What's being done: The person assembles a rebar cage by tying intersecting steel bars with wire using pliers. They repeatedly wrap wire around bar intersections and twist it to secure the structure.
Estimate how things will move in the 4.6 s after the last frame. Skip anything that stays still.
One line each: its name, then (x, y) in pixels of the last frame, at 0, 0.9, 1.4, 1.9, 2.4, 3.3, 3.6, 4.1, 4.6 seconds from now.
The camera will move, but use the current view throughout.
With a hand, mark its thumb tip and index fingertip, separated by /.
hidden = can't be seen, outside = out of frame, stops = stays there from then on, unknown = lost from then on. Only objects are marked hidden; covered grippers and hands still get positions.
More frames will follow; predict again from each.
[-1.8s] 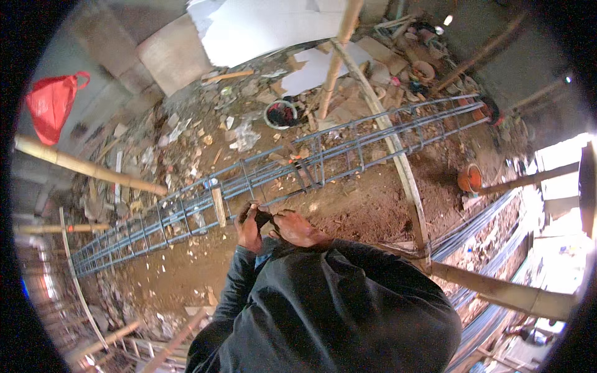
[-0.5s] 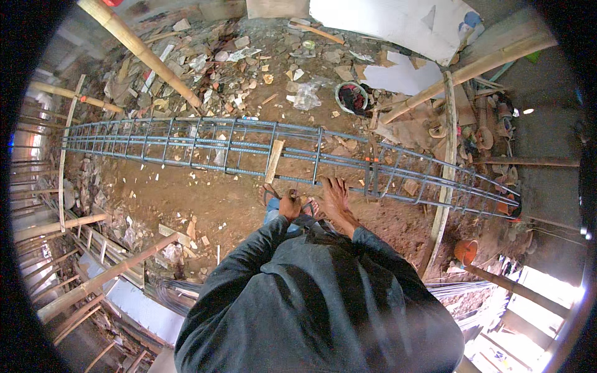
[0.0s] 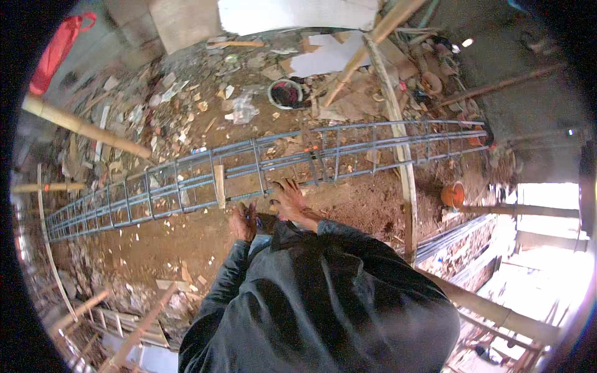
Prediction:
black-handled pliers with orange collars: (313, 159) (313, 159) (313, 160) (310, 159) (257, 168) (225, 224) (227, 225) stops
rectangular steel stirrup: (374, 149) (374, 149) (374, 149) (374, 149) (374, 149) (374, 149) (374, 149) (364, 144) (346, 149)
bundle of thin dark tie wire: hidden (303, 157) (294, 159) (284, 161) (274, 164) (240, 244) stops
left hand: (253, 205)/(246, 213) (289, 162)/(280, 159) (312, 161)/(293, 154) (314, 155)/(297, 152) (261, 170)/(243, 165) (237, 232)/(224, 235) (237, 235)/(226, 236) stops
right hand: (272, 201)/(271, 182) (331, 176)/(336, 167) (324, 166)/(330, 162) (324, 171)/(326, 165) (307, 169)/(310, 167) (302, 170)/(307, 169) (349, 145)/(352, 143) (362, 151)/(367, 151) (340, 156)/(347, 155)

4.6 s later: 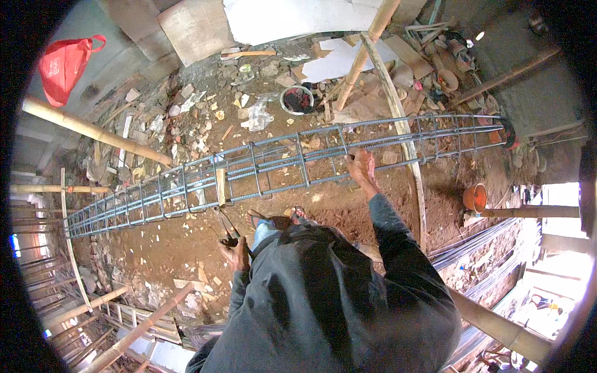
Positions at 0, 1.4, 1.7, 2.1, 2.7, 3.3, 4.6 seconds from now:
black-handled pliers with orange collars: (228, 228) (241, 175) (235, 177) (243, 173) stops
rectangular steel stirrup: hidden hidden (416, 140) (416, 140) (419, 137) (431, 135) (394, 133)
bundle of thin dark tie wire: (244, 247) (249, 174) hidden hidden hidden hidden hidden
left hand: (241, 237)/(229, 238) (245, 177)/(236, 173) (245, 185)/(231, 178) (337, 202)/(338, 200) (354, 156)/(359, 149) (346, 128)/(354, 119) (349, 120)/(355, 116)
right hand: (344, 157)/(351, 157) (421, 152)/(426, 149) (422, 153)/(424, 149) (413, 153)/(417, 152) (421, 155)/(422, 157) (432, 161)/(434, 160) (400, 157)/(400, 156)

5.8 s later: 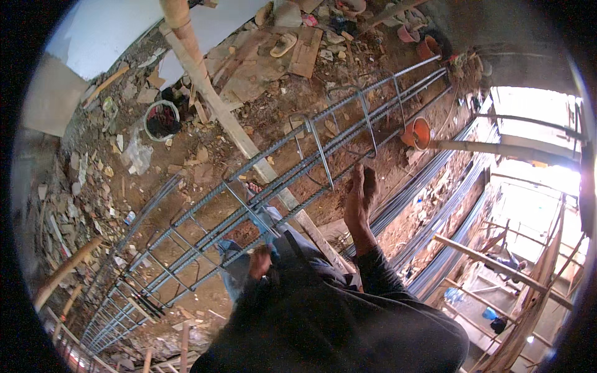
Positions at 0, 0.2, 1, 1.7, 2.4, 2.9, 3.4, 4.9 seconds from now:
rectangular steel stirrup: (321, 154) (321, 154) (301, 157) (298, 165) (302, 171) stops
rectangular steel stirrup: (368, 123) (368, 123) (368, 123) (368, 123) (368, 123) (353, 125) (336, 128) (367, 133)
bundle of thin dark tie wire: hidden hidden hidden (257, 196) (251, 197) (266, 183) (275, 178) hidden
left hand: (275, 248)/(270, 244) (272, 274)/(269, 279) (265, 221)/(253, 228) (258, 221)/(243, 219) (247, 215)/(230, 218) (250, 199)/(232, 200) (261, 189)/(244, 194) (313, 114)/(296, 95)
right hand: (357, 168)/(354, 169) (358, 174)/(354, 182) (310, 171)/(314, 161) (302, 177)/(303, 168) (335, 148)/(344, 139) (352, 130)/(356, 119) (379, 108)/(389, 97) (348, 160)/(340, 169)

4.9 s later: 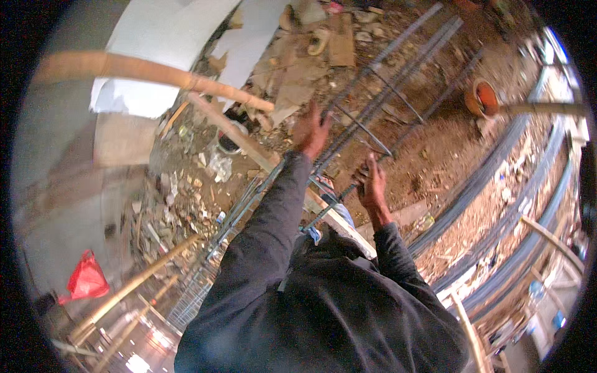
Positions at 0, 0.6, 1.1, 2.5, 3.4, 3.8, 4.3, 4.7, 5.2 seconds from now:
rectangular steel stirrup: (362, 131) (335, 181) stops
bundle of thin dark tie wire: hidden hidden hidden (245, 275) (253, 260) (245, 269) (246, 271) hidden hidden
left hand: (329, 116)/(312, 102) (294, 199)/(295, 194) (264, 286)/(261, 274) (246, 281)/(240, 283) (247, 273)/(241, 270) (244, 271)/(234, 269) (233, 279)/(237, 277) (252, 282)/(261, 280) (227, 284)/(223, 283)
right hand: (371, 154)/(367, 164) (395, 153)/(403, 137) (279, 261)/(280, 251) (254, 267)/(247, 261) (266, 251)/(267, 248) (250, 276)/(243, 265) (253, 276)/(255, 267) (247, 293)/(248, 286) (245, 282)/(251, 277)

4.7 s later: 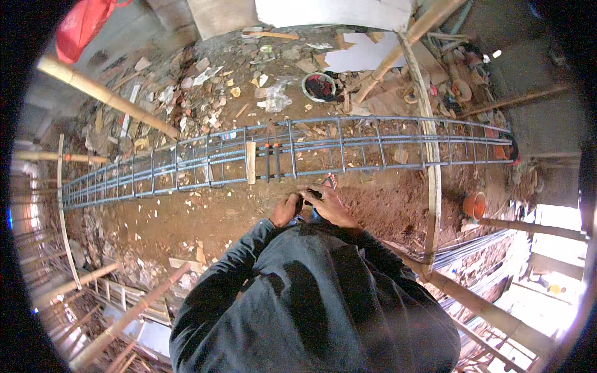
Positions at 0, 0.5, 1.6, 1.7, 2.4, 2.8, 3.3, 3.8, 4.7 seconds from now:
left hand: (294, 193)/(299, 200) (275, 169)/(265, 165) (290, 199)/(293, 203) (291, 196)/(294, 200) (296, 178)/(298, 179) (292, 179)/(295, 181) (297, 185)/(297, 185) (301, 186)/(302, 192) (282, 194)/(276, 189)
right hand: (303, 194)/(303, 189) (307, 181)/(307, 184) (303, 192)/(306, 190) (307, 188)/(310, 184) (303, 162)/(306, 158) (303, 174)/(309, 167) (302, 185)/(305, 184) (300, 187)/(300, 182) (294, 184)/(293, 186)

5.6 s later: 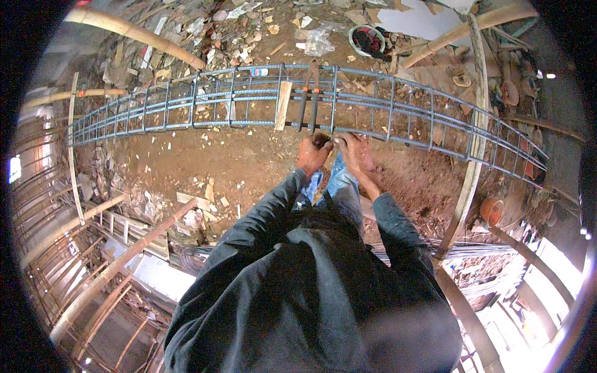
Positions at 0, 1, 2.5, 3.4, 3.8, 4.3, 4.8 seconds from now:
black-handled pliers with orange collars: (311, 97) (311, 97) (345, 169) (336, 164) stops
left hand: (330, 144)/(329, 144) (320, 158)/(320, 162) (331, 173)/(326, 171) (332, 174)/(328, 170) (332, 173)/(329, 171) (330, 173)/(327, 170) (335, 175)/(328, 172)
right hand: (338, 140)/(339, 136) (331, 115)/(344, 103) (342, 182)/(339, 177) (340, 178)/(336, 171) stops

